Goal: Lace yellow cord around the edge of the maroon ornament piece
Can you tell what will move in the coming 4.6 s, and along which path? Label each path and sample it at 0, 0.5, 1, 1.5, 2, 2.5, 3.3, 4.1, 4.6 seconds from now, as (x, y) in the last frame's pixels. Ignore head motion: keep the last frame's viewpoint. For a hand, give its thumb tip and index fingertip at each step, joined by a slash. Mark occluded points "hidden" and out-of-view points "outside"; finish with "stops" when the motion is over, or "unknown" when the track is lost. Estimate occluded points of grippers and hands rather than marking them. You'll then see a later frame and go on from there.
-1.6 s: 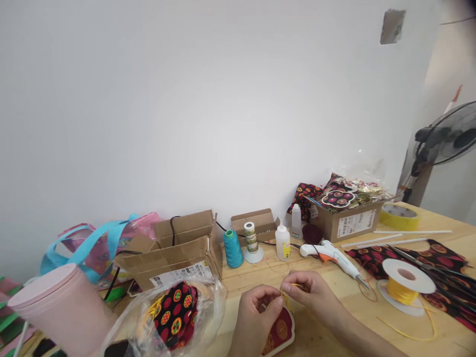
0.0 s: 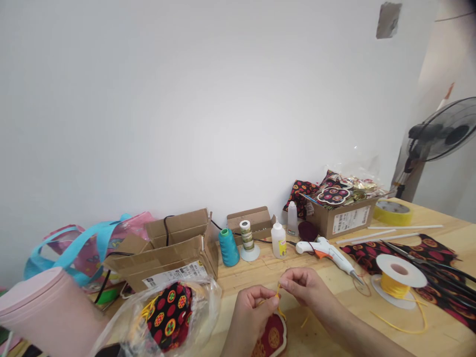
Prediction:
right hand: (279, 279)/(283, 290) (280, 277)/(284, 287) (280, 277)/(282, 286) (281, 277)/(286, 288) (282, 276)/(289, 290) (289, 292)/(278, 292) (279, 282)/(280, 289) (275, 292)/(278, 302) (274, 289)/(283, 302)

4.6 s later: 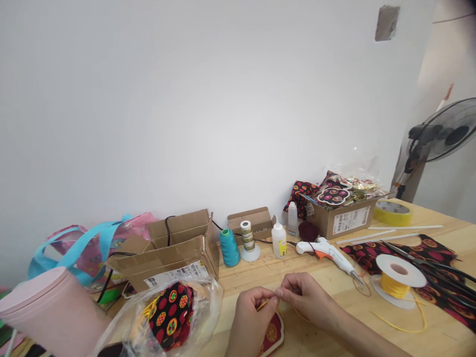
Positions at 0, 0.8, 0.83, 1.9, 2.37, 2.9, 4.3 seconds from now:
right hand: (275, 289)/(283, 302) (276, 292)/(280, 301) (277, 292)/(279, 300) (273, 301)/(270, 295) (276, 305)/(269, 297) (278, 303)/(269, 297) (276, 292)/(280, 301)

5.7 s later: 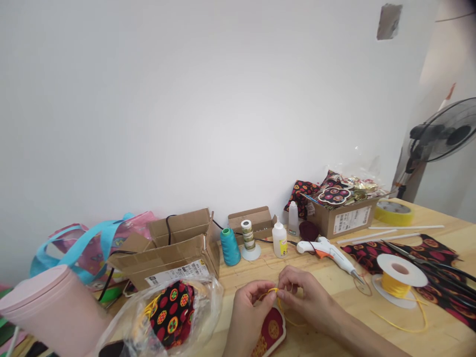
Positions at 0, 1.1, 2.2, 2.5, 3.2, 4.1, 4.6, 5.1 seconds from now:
right hand: (278, 290)/(280, 294) (280, 289)/(283, 298) (277, 287)/(282, 293) (280, 287)/(278, 292) (282, 295)/(280, 295) (337, 241)/(349, 267) (278, 289)/(273, 282) (281, 288)/(278, 300)

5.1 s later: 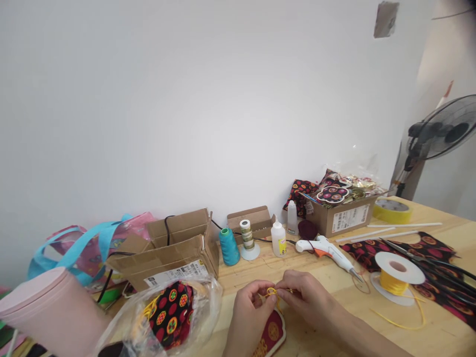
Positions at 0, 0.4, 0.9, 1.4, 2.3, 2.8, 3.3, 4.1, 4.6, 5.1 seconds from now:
left hand: (276, 294)/(277, 288) (278, 294)/(279, 296) (278, 294)/(279, 299) (277, 293)/(277, 296) (280, 293)/(279, 299) (275, 291)/(279, 297) (272, 291)/(276, 300) (281, 293)/(281, 298) (279, 292)/(278, 293) (279, 294)/(279, 297)
right hand: (280, 287)/(276, 299) (283, 288)/(278, 296) (280, 285)/(278, 295) (284, 275)/(288, 286) (278, 290)/(274, 297) (280, 286)/(279, 295) (279, 288)/(280, 301) (282, 276)/(283, 287) (278, 285)/(277, 295) (279, 284)/(278, 294)

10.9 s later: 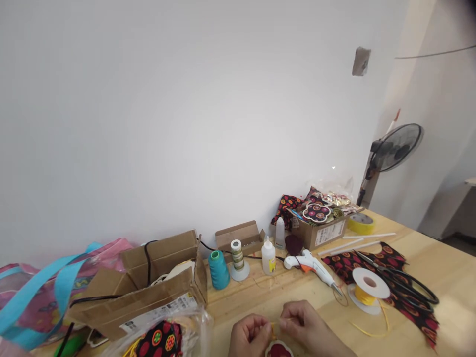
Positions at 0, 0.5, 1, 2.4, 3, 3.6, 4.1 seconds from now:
length of yellow cord: (273, 326) (274, 318) (272, 318) (265, 315) (266, 315) (273, 321) (266, 316)
left hand: (272, 320)/(271, 329) (272, 318)/(271, 327) (269, 319)/(271, 324) (267, 316)/(269, 315) (269, 318)/(263, 303) (265, 315)/(258, 304) (268, 319)/(266, 309)
right hand: (276, 320)/(281, 329) (280, 297)/(280, 312) (275, 314)/(268, 316) (270, 320)/(267, 323) (271, 316)/(268, 322) (291, 309)/(295, 312) (272, 314)/(268, 325)

